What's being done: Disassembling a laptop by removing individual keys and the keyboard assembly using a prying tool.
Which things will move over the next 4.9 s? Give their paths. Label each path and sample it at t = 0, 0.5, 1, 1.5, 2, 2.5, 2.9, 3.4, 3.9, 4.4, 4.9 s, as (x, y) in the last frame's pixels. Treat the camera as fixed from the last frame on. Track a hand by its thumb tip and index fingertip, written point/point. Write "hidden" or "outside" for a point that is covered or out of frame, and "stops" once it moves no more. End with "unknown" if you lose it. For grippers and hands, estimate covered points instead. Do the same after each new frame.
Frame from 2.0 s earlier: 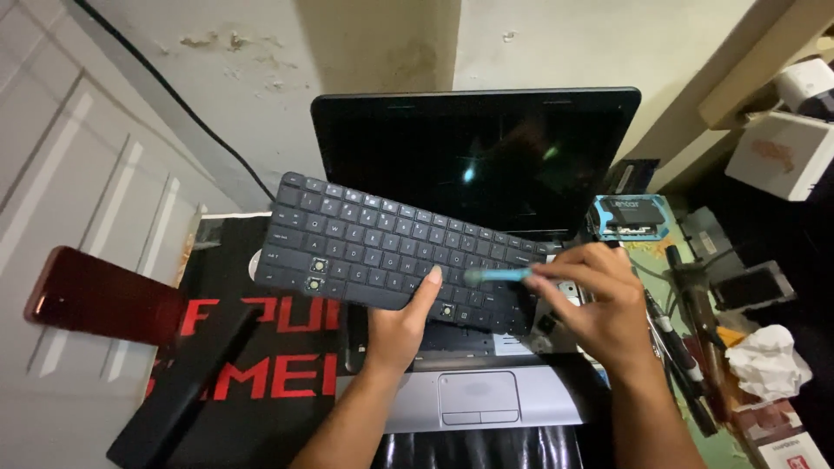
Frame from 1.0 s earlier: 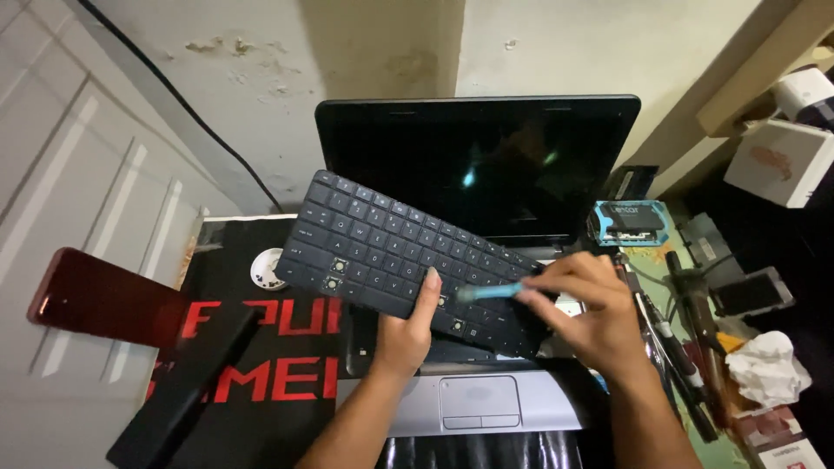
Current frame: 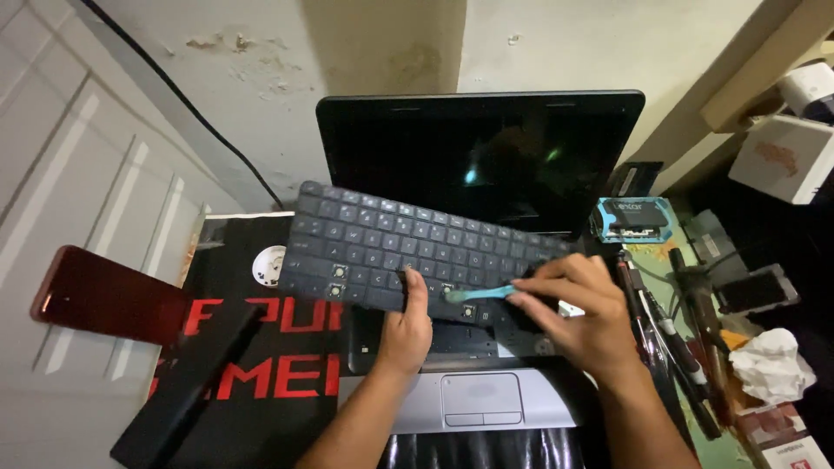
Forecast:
black laptop keyboard: (427, 261) (419, 258) (416, 257) (410, 254) (419, 259) (422, 260) (422, 261) (421, 260) (410, 261) (408, 259) (402, 258)
blue toothbrush: (493, 293) (487, 288) (489, 281) (496, 285) (488, 298) (483, 298) (483, 297) (488, 292) (491, 290) (482, 293) (496, 277)
left hand: (413, 283)/(434, 291) (416, 282)/(419, 272) (416, 285)/(413, 266) (413, 282)/(412, 265) (415, 285)/(415, 269) (414, 280)/(409, 262) (416, 287)/(411, 270) (421, 287)/(417, 266) (417, 290)/(413, 272) (412, 287)/(410, 273) (399, 273)/(430, 304)
right hand: (515, 294)/(516, 286) (508, 292)/(509, 286) (513, 288)/(514, 281) (516, 289)/(519, 282) (507, 299)/(508, 293) (502, 298)/(503, 290) (498, 300)/(498, 291) (507, 299)/(508, 287) (510, 297)/(512, 286) (500, 296)/(503, 289) (512, 287)/(518, 273)

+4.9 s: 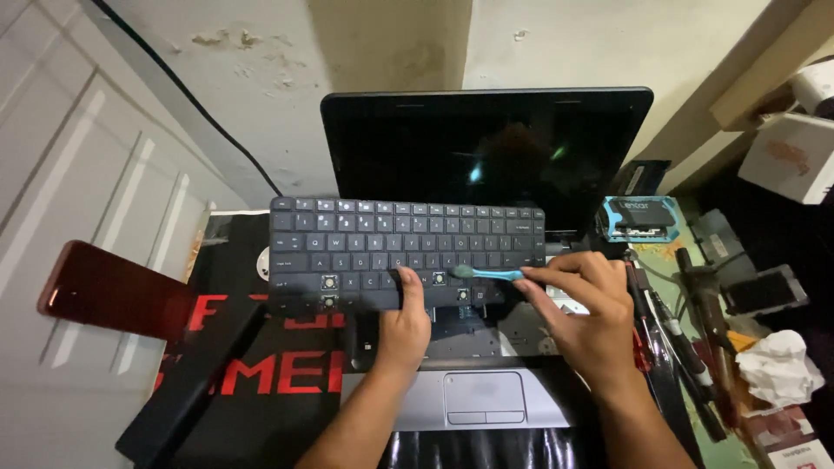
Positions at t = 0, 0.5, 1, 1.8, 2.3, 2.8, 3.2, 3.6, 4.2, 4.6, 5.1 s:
black laptop keyboard: (408, 255) (419, 260) (412, 261) (414, 259) (421, 258) (426, 259) stops
blue toothbrush: (502, 275) (492, 286) (496, 294) (497, 289) (494, 290) (493, 293) (504, 284) (492, 291) (493, 297) (506, 282) (502, 296)
left hand: (405, 270)/(435, 302) (424, 287)/(424, 271) (421, 292)/(421, 271) (423, 296)/(423, 277) (426, 297)/(427, 279) (424, 296)/(424, 277) (425, 289)/(422, 265) (423, 295)/(421, 273) (421, 292)/(422, 269) (427, 293)/(429, 275) (426, 291)/(428, 273)
right hand: (519, 286)/(524, 272) (511, 289)/(514, 282) (515, 296)/(515, 288) (518, 294)/(518, 284) (512, 296)/(515, 286) (511, 298)/(514, 288) (523, 289)/(526, 281) (510, 297)/(512, 287) (510, 298)/(512, 290) (526, 290)/(527, 280) (523, 302)/(523, 291)

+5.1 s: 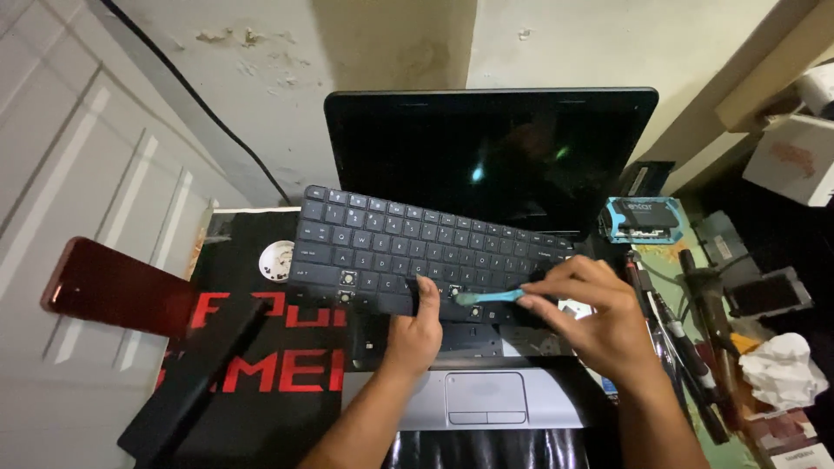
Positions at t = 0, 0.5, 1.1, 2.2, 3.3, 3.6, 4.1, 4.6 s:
left hand: (426, 290)/(428, 272) (422, 294)/(426, 274) (423, 280)/(444, 286) (422, 279)/(438, 277) (423, 280)/(444, 286) (426, 282)/(446, 287) (428, 280)/(449, 292) (430, 283)/(441, 281)
right hand: (524, 302)/(524, 290) (513, 304)/(515, 293) (518, 303)/(517, 284) (520, 305)/(519, 286) (511, 308)/(507, 291) (518, 299)/(518, 284) stops

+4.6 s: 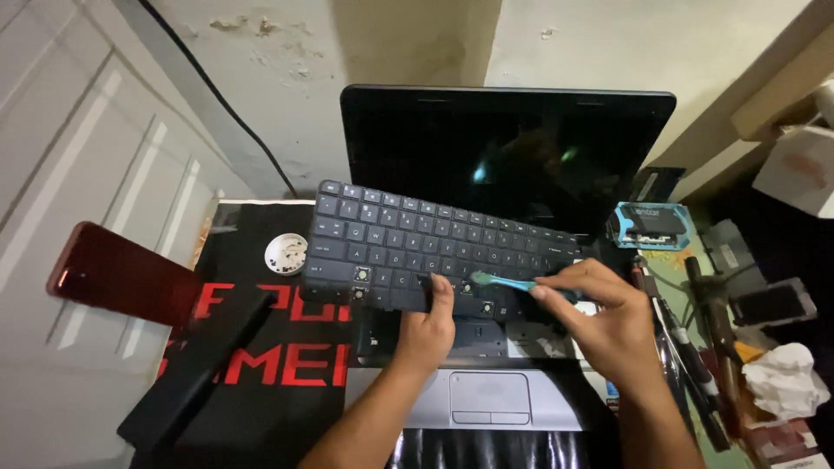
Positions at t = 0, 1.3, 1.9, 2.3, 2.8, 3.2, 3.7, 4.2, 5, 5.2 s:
black laptop keyboard: (443, 255) (392, 254) (403, 253) (411, 254) (382, 250) (390, 250) (389, 248) (385, 246) (396, 249) (411, 252)
blue toothbrush: (517, 284) (560, 279) (521, 291) (609, 232) (550, 271) (548, 285) (555, 283) (606, 256) (585, 263) (584, 265)
small black keycap: hidden (531, 295) (531, 295) (531, 295) (531, 295) hidden hidden hidden (562, 290) (559, 291)
left hand: (443, 280)/(453, 279) (414, 300)/(378, 275) (393, 276)/(429, 294) (393, 277)/(430, 297) (409, 282)/(358, 266) (403, 292)/(348, 284) (397, 292)/(344, 274) (383, 288)/(347, 265) (352, 285)/(358, 263) (380, 267)/(402, 271)
right hand: (536, 295)/(535, 283) (560, 292)/(562, 284) (525, 308)/(535, 309) (611, 254)/(614, 247) (534, 292)/(548, 285) (525, 306)/(537, 293) (528, 306)/(535, 297) (587, 297)/(589, 288) (571, 298)/(582, 292) (572, 299)/(585, 288)

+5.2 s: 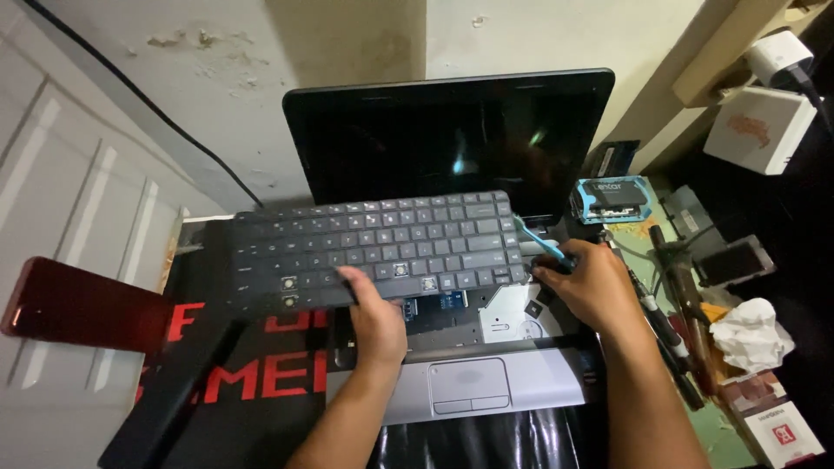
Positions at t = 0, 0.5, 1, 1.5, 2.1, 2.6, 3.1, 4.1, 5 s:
black laptop keyboard: (375, 251) (434, 259) (428, 260) (426, 266) stops
blue toothbrush: (546, 245) (593, 220) (593, 217) (572, 225) (561, 230) (530, 236) (492, 239) (464, 276) (475, 266)
small black keycap: (520, 274) (522, 275) (523, 277) (547, 264) (542, 259) (494, 272) (457, 274) (432, 270) (427, 262)
left hand: (344, 270)/(371, 271) (442, 283)/(460, 285) (436, 265)/(449, 298) (393, 261)/(479, 299) (420, 270)/(483, 308) (462, 293)/(468, 271) (448, 280)/(453, 277) (423, 267)/(427, 263) (417, 262)/(424, 249)
right hand: (537, 279)/(550, 267) (569, 236)/(575, 234) (565, 233)/(572, 233) (555, 243)/(551, 251) (551, 247)/(557, 259) (501, 264)/(498, 276) (497, 263)/(486, 254) (485, 276)/(477, 266) (495, 270)/(488, 257)

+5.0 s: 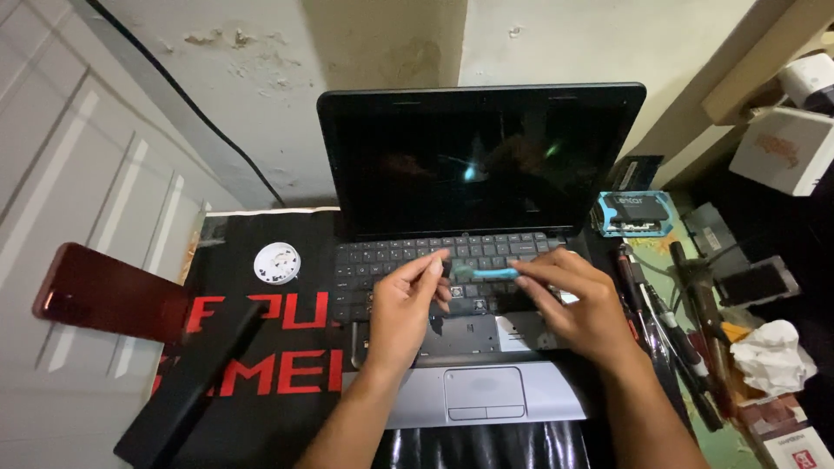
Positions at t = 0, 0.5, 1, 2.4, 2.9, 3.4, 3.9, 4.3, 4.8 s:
blue toothbrush: (496, 274) (500, 262) (521, 244) (484, 288) (490, 273) (500, 256) (519, 244) (500, 268) (497, 277)
small black keycap: (447, 267) (444, 267) (463, 272) (443, 268) (443, 266) (444, 268) (461, 274) (451, 268) (451, 270)
left hand: (438, 266)/(445, 254) (439, 266)/(416, 231) (458, 274)/(459, 263) (438, 264)/(423, 233) (438, 265)/(408, 230) (438, 264)/(414, 230) (457, 274)/(455, 264) (442, 269)/(441, 244) (444, 271)/(431, 242)
right hand: (517, 278)/(510, 265) (516, 274)/(512, 263) (537, 258)/(534, 244) (506, 290)/(499, 277) (512, 282)/(505, 270) (518, 268)/(514, 257) (537, 257)/(534, 243) (520, 277)/(514, 263) (521, 282)/(513, 269)

